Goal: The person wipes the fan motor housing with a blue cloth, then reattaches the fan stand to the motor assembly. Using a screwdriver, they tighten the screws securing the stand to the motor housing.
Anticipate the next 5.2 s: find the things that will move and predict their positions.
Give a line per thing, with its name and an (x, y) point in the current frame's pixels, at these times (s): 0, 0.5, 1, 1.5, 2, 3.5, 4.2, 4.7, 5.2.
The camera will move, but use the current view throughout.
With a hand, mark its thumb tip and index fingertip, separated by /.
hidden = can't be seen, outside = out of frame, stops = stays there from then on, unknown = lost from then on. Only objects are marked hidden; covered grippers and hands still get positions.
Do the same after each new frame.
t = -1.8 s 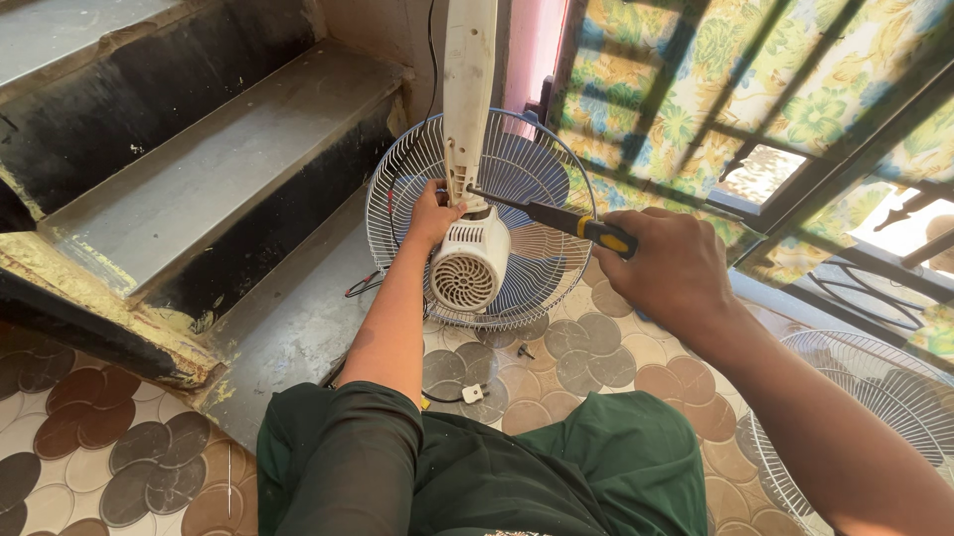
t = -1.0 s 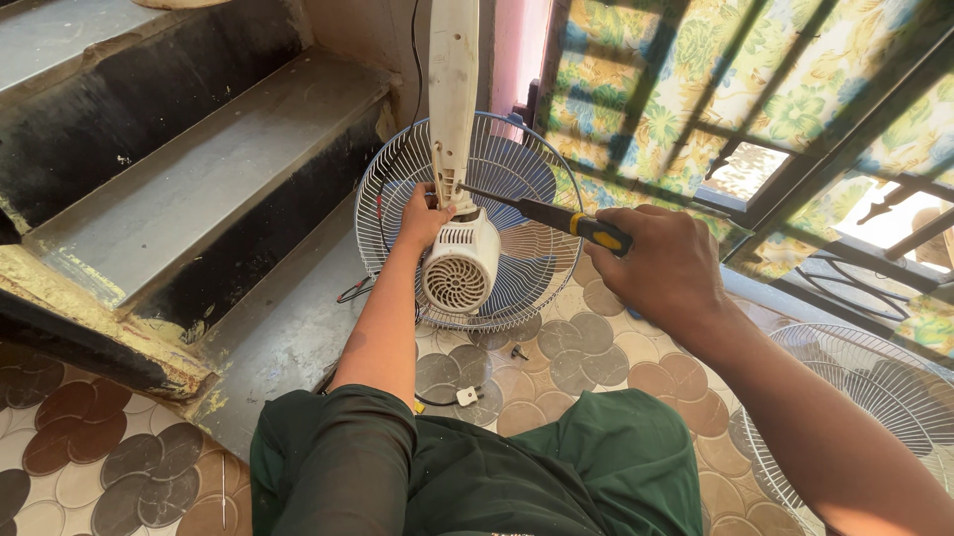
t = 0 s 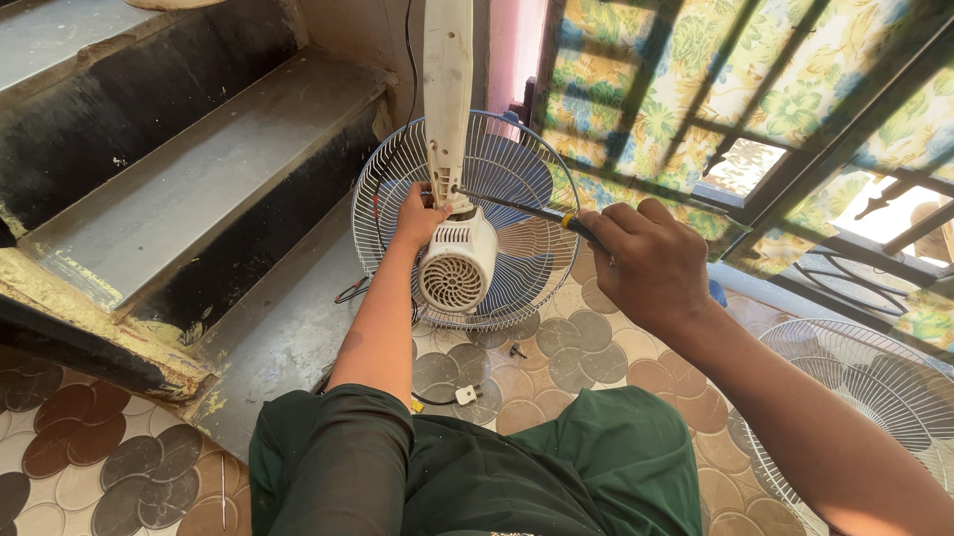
right hand: (592, 240)/(583, 219) (589, 239)/(581, 220) (598, 251)/(583, 229) (599, 237)/(601, 202) (610, 257)/(591, 231) (590, 253)/(603, 238) (592, 252)/(607, 235) (596, 247)/(605, 237) (613, 257)/(591, 233)

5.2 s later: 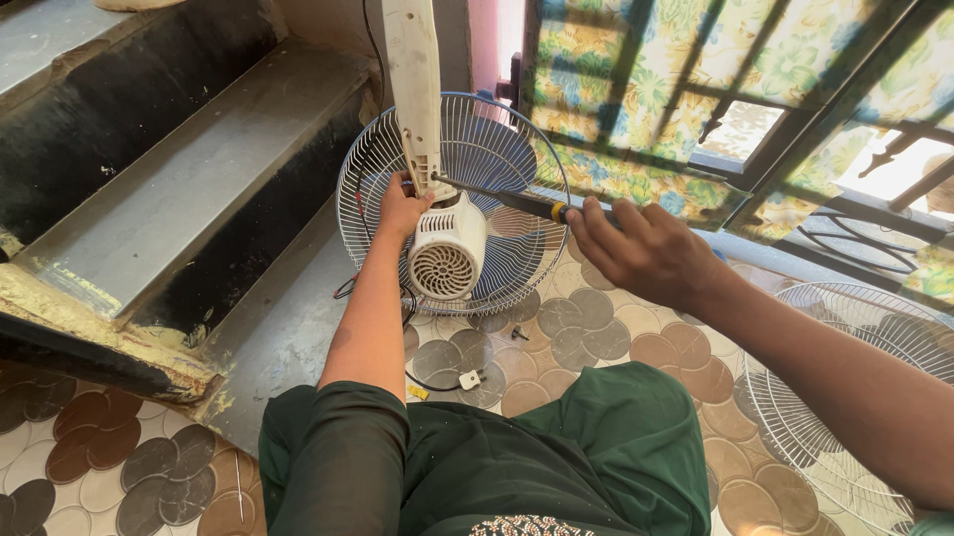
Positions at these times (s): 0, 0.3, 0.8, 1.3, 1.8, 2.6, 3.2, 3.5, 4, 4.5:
black and yellow screwdriver: (537, 205) (537, 215) (523, 198) (533, 201) (527, 191) (526, 173) (514, 193) (524, 189) stops
right hand: (601, 236)/(578, 213) (585, 248)/(571, 219) (574, 230)/(558, 205) (559, 238)/(563, 200) (578, 215)/(559, 187) (580, 182)/(570, 162) (578, 217)/(553, 199) (559, 198)/(583, 172) (555, 199)/(574, 187) (580, 208)/(568, 183)

